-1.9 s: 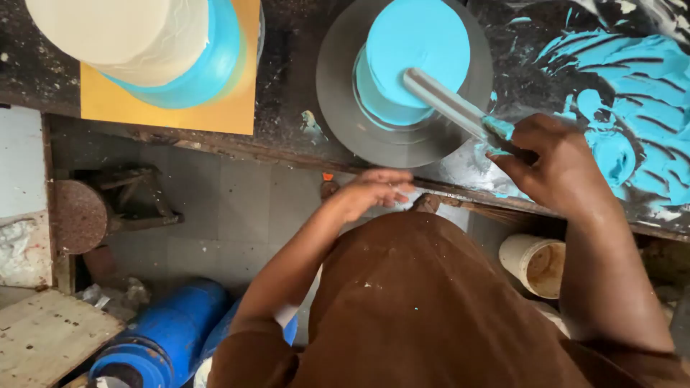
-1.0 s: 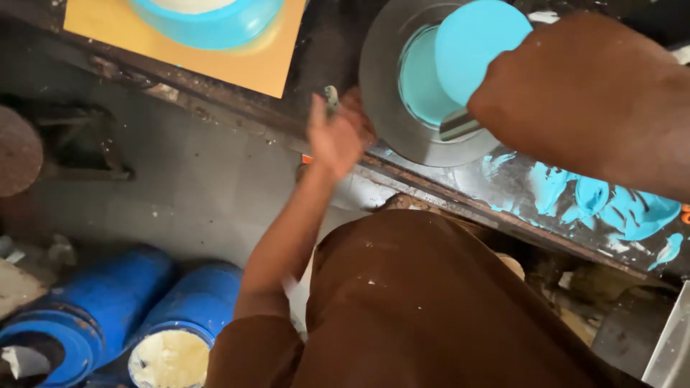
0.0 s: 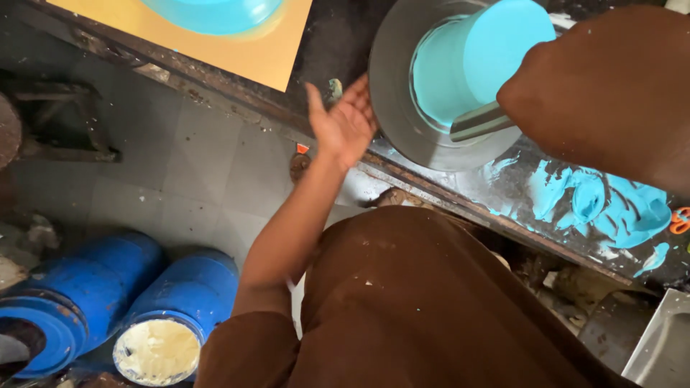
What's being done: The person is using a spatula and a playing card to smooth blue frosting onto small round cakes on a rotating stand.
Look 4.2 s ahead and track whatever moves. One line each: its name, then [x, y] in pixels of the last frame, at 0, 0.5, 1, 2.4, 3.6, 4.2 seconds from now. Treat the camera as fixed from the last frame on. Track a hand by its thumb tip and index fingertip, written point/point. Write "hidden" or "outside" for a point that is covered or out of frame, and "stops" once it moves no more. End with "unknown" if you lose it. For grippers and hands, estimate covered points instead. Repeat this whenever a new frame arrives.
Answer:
long metal spatula with black handle: [482, 122] [484, 121] [472, 116] [451, 99] [447, 103] [446, 108]
left hand: [310, 88]/[377, 88] [332, 90]/[394, 100] [335, 88]/[397, 93] [340, 93]/[405, 101] [337, 95]/[395, 104] [340, 96]/[396, 109]
right hand: [579, 103]/[580, 105] [574, 98]/[571, 97] [567, 99]/[558, 95] [534, 94]/[527, 87] [533, 100]/[529, 92] [531, 103]/[524, 97]

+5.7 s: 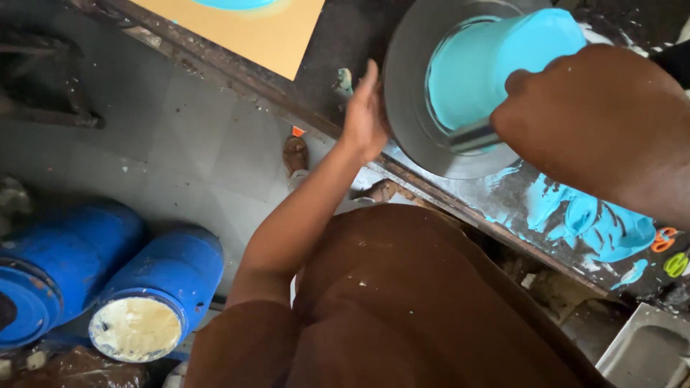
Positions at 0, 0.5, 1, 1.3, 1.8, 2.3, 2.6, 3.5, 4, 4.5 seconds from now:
long metal spatula with black handle: [477, 136] [571, 162] [666, 189] outside [615, 157] [587, 132] [655, 172] [560, 182] [517, 81] hidden
round grey cake turntable: [474, 84] [508, 86] [624, 216] stops
small blue frosted cake: [496, 67] [542, 79] [655, 204] stops
left hand: [361, 62]/[406, 68] [421, 98]/[410, 60] [597, 308]/[575, 280] [555, 238]/[528, 230] [531, 201]/[502, 200] [517, 181]/[491, 177] [554, 211]/[535, 237] [484, 227]/[461, 219] [451, 165]/[429, 146] [343, 283]/[346, 268]

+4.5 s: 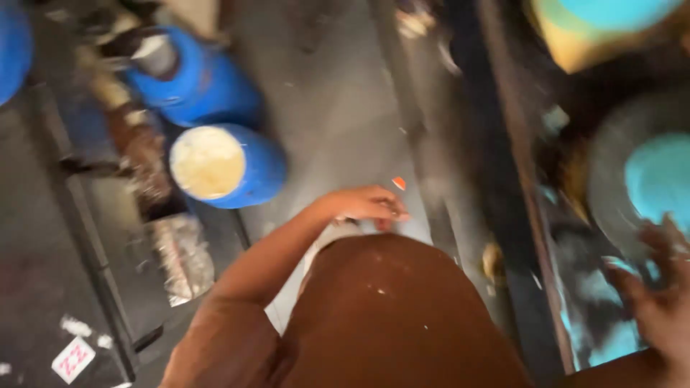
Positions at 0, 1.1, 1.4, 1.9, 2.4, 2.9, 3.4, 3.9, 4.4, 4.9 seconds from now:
left hand: [401, 220]/[406, 219] [113, 337]/[108, 324] [173, 226]/[170, 213] [283, 82]/[285, 66] [304, 14]/[303, 0] outside outside outside outside outside

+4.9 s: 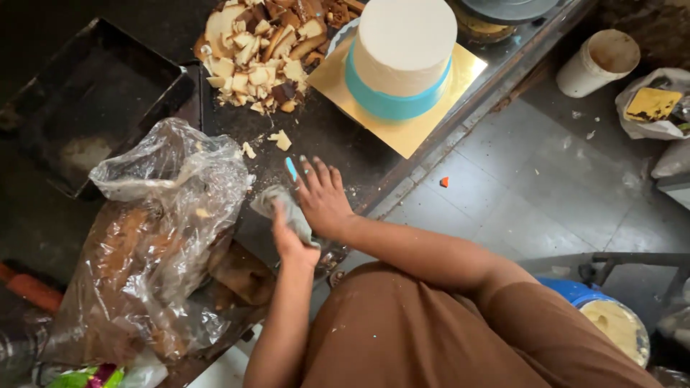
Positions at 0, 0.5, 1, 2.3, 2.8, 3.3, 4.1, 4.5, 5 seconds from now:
grey wiping cloth: [284, 212] [297, 194] [322, 183] hidden hidden hidden hidden hidden hidden
left hand: [274, 204]/[296, 186] [305, 169]/[308, 162] [327, 169]/[340, 161] [610, 265]/[613, 224] [639, 301]/[643, 275] outside outside outside outside
right hand: [300, 200]/[294, 173] [349, 199]/[334, 169] [361, 191]/[348, 158] [586, 283]/[631, 246] [683, 314]/[676, 276] outside outside outside outside

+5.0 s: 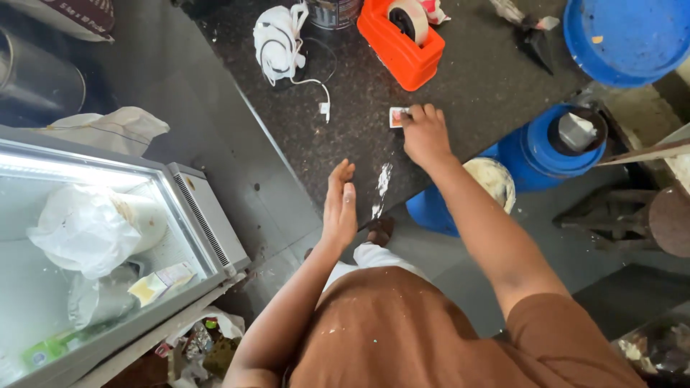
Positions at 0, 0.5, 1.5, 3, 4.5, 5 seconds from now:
red hearts playing card: [401, 117] [477, 181] outside outside outside outside
left hand: [346, 185]/[342, 162] [368, 199]/[376, 183] outside outside outside outside
right hand: [408, 123]/[403, 116] [469, 176]/[464, 166] outside outside outside outside

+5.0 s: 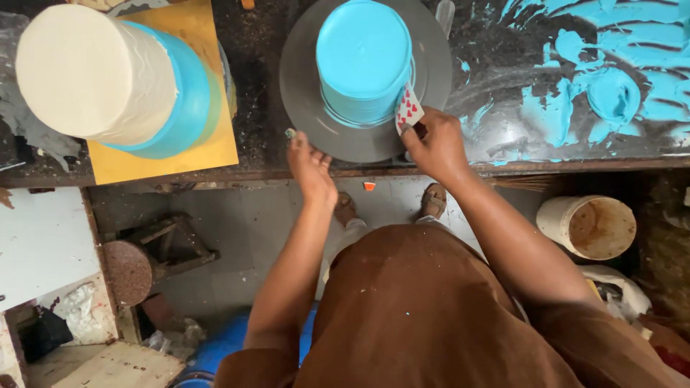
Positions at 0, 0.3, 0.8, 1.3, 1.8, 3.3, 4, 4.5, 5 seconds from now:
red hearts playing card: [408, 110] [403, 110] [404, 116] [396, 117] [403, 117] stops
left hand: [321, 139]/[330, 144] [361, 161]/[361, 162] [327, 151]/[333, 150] [373, 172]/[375, 172] [344, 156]/[346, 155] [333, 150]/[336, 167] [328, 150]/[332, 157] [354, 160]/[359, 165] [355, 172]/[357, 166]
right hand: [405, 128]/[408, 121] [402, 129]/[404, 123] [402, 133]/[408, 130] [399, 136]/[403, 133] [404, 136]/[407, 131] [402, 138]/[406, 132] [405, 137]/[412, 134] [400, 139]/[405, 132] [406, 142]/[412, 140]

